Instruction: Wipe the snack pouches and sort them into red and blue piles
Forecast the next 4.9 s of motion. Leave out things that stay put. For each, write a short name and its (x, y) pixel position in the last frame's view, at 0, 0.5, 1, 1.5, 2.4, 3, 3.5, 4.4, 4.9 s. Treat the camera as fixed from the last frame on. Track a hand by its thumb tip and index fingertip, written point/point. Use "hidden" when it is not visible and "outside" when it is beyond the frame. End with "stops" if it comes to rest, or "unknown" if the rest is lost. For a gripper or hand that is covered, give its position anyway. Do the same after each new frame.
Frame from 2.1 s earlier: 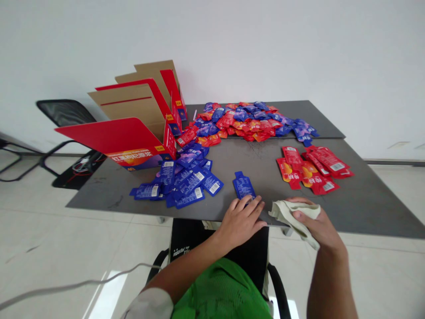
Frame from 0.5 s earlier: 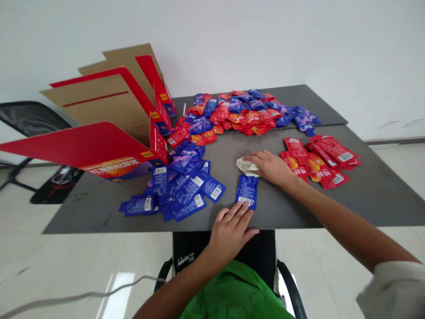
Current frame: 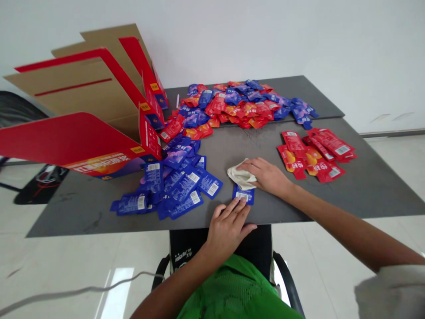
white wiping cloth: (242, 175) (240, 197) (248, 168) (249, 156) (244, 185) (266, 154) (294, 190) (292, 189) (256, 205)
blue snack pouch: (244, 191) (245, 177) (244, 189) (245, 185) (244, 189) (245, 185) (247, 184) (257, 197) (256, 190)
left hand: (257, 225)/(251, 208) (256, 226)/(249, 210) (256, 225)/(250, 208) (255, 225)/(250, 208) (256, 225)/(250, 209) (259, 216)/(251, 202) (252, 177)/(240, 169) (254, 226)/(261, 217) (256, 229)/(261, 223)
right hand: (246, 179)/(237, 170) (248, 196)/(236, 187) (252, 175)/(242, 161) (254, 159)/(245, 147) (251, 186)/(240, 174) (267, 157)/(265, 143) (293, 188)/(297, 179) (293, 186)/(297, 177) (265, 204)/(254, 193)

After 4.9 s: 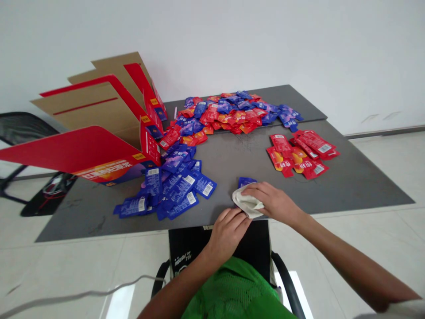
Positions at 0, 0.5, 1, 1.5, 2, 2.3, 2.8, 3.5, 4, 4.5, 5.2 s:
white wiping cloth: (247, 202) (249, 182) (246, 165) (243, 184) (242, 206) (246, 172) (290, 189) (295, 188) (295, 188) (295, 187) (275, 179)
blue snack pouch: (247, 189) (246, 199) (246, 194) (246, 200) (246, 188) (246, 195) (247, 193) (249, 196) (242, 186) (237, 188) (238, 187)
left hand: (248, 225)/(253, 219) (247, 224)/(252, 219) (246, 223)/(253, 218) (246, 223)/(252, 218) (247, 222)/(250, 222) (248, 222)/(253, 218) (251, 222)/(252, 199) (258, 216)/(252, 205) (230, 166)/(228, 180) (237, 169)/(234, 167) (245, 222)/(248, 210)
right hand: (256, 200)/(244, 191) (253, 185)/(244, 172) (251, 167)/(243, 157) (248, 187)/(238, 179) (251, 203)/(239, 194) (251, 175)/(243, 166) (288, 186)/(293, 177) (293, 186)/(298, 178) (293, 185)/(298, 178) (292, 185)/(298, 178) (271, 180)/(272, 168)

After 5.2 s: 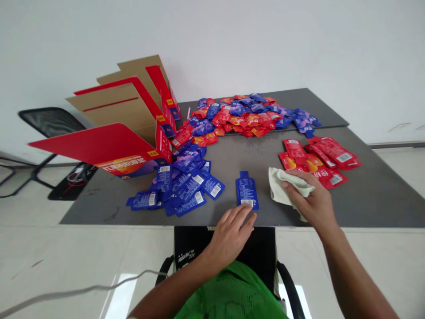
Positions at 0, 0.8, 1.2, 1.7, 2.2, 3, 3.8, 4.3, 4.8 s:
white wiping cloth: (286, 186) (247, 178) (242, 171) (245, 191) (245, 199) (306, 204) stops
blue snack pouch: (247, 191) (247, 195) (246, 192) (247, 192) (243, 181) (247, 191) (205, 163) (188, 148) (188, 153)
left hand: (252, 227)/(256, 216) (254, 228)/(255, 213) (255, 225)/(255, 213) (255, 226)/(255, 214) (254, 226)/(255, 215) (247, 184)/(238, 173) (204, 147)/(202, 156) (180, 153)/(182, 149) (178, 155)/(179, 150)
right hand: (282, 187)/(284, 175) (250, 181)/(242, 168) (247, 174)/(239, 165) (248, 194)/(239, 184) (250, 195)/(239, 183) (304, 201)/(308, 191) stops

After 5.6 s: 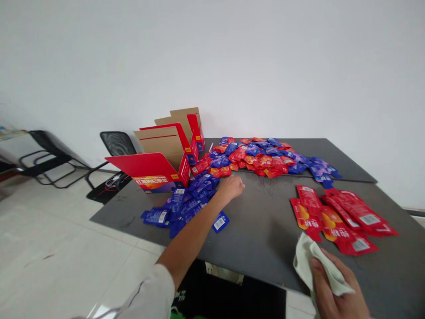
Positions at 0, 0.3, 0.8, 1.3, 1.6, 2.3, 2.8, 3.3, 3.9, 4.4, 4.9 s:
white wiping cloth: (316, 266) (316, 263) (314, 264) (314, 263) (314, 264) (315, 263) (315, 260) (304, 248) (256, 204) (254, 218) (249, 236)
red snack pouch: (225, 171) hidden hidden hidden (235, 169) (252, 228) (251, 230) (251, 229) (251, 230) (249, 235) (250, 218)
left hand: (243, 186)/(242, 185) (237, 175)/(233, 169) (237, 169)/(232, 165) unknown
right hand: (312, 263)/(318, 252) (313, 264)/(318, 252) (312, 264)/(317, 252) (312, 265)/(317, 253) (313, 263)/(317, 253) (314, 260)/(321, 251) (312, 258)/(322, 250) (300, 240)/(306, 231) (259, 205)/(254, 196) (256, 222)/(251, 210) (251, 242)/(244, 227)

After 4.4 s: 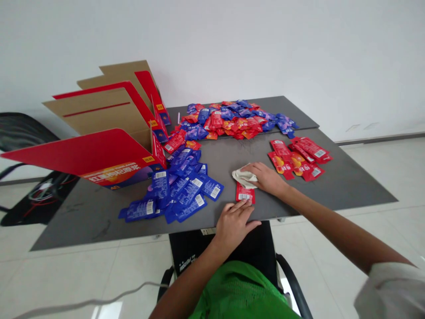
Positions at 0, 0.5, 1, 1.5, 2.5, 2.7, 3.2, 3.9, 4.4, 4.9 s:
white wiping cloth: (244, 178) (245, 193) (245, 187) (246, 160) (244, 193) (244, 166) (291, 191) (293, 196) (291, 195) (248, 201)
red snack pouch: (245, 192) (243, 179) (243, 187) (246, 188) (243, 178) (245, 188) (248, 187) (249, 176) (256, 198) (255, 187)
left hand: (260, 223)/(254, 209) (260, 223)/(254, 210) (260, 223)/(254, 210) (261, 222)/(255, 210) (260, 223)/(254, 210) (261, 223)/(254, 211) (249, 180)/(243, 170) (255, 171)/(257, 172) (252, 230)/(254, 218) (252, 227)/(259, 220)
right hand: (246, 180)/(240, 172) (248, 197)/(239, 188) (249, 189)/(240, 177) (250, 162)/(244, 150) (248, 196)/(238, 187) (246, 169)/(241, 161) (289, 190)/(292, 180) (291, 193)/(294, 186) (290, 191)/(292, 185) (255, 204)/(243, 195)

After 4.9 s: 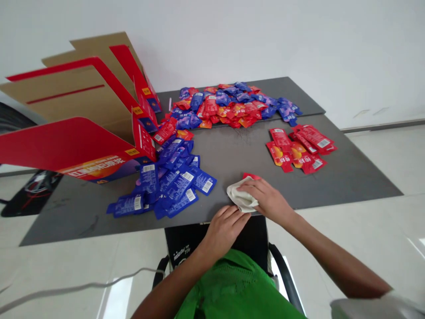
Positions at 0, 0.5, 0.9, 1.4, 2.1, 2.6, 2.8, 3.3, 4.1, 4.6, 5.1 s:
white wiping cloth: (242, 196) (257, 174) (248, 176) (240, 201) (297, 180) (304, 186) (305, 189) (310, 190) (307, 190) stops
red snack pouch: (250, 180) (248, 194) (248, 194) (250, 184) (250, 189) (257, 195) (262, 190) (253, 186) (246, 179) (248, 176) (248, 168)
left hand: (245, 221)/(252, 215) (244, 220)/(252, 216) (243, 220)/(252, 215) (245, 220)/(250, 218) (252, 215)/(251, 191) (260, 213)/(258, 208) (263, 199)/(263, 202) (267, 217)/(272, 199) (256, 219)/(254, 194) (251, 188)/(245, 176) (243, 176)/(239, 178)
right hand: (249, 198)/(237, 189) (259, 178)/(254, 161) (252, 178)/(245, 167) (248, 205)/(237, 194) (296, 179)/(301, 169) (304, 183)/(309, 175) (304, 185)/(309, 177) (310, 187)/(311, 179) (307, 187)/(310, 179) stops

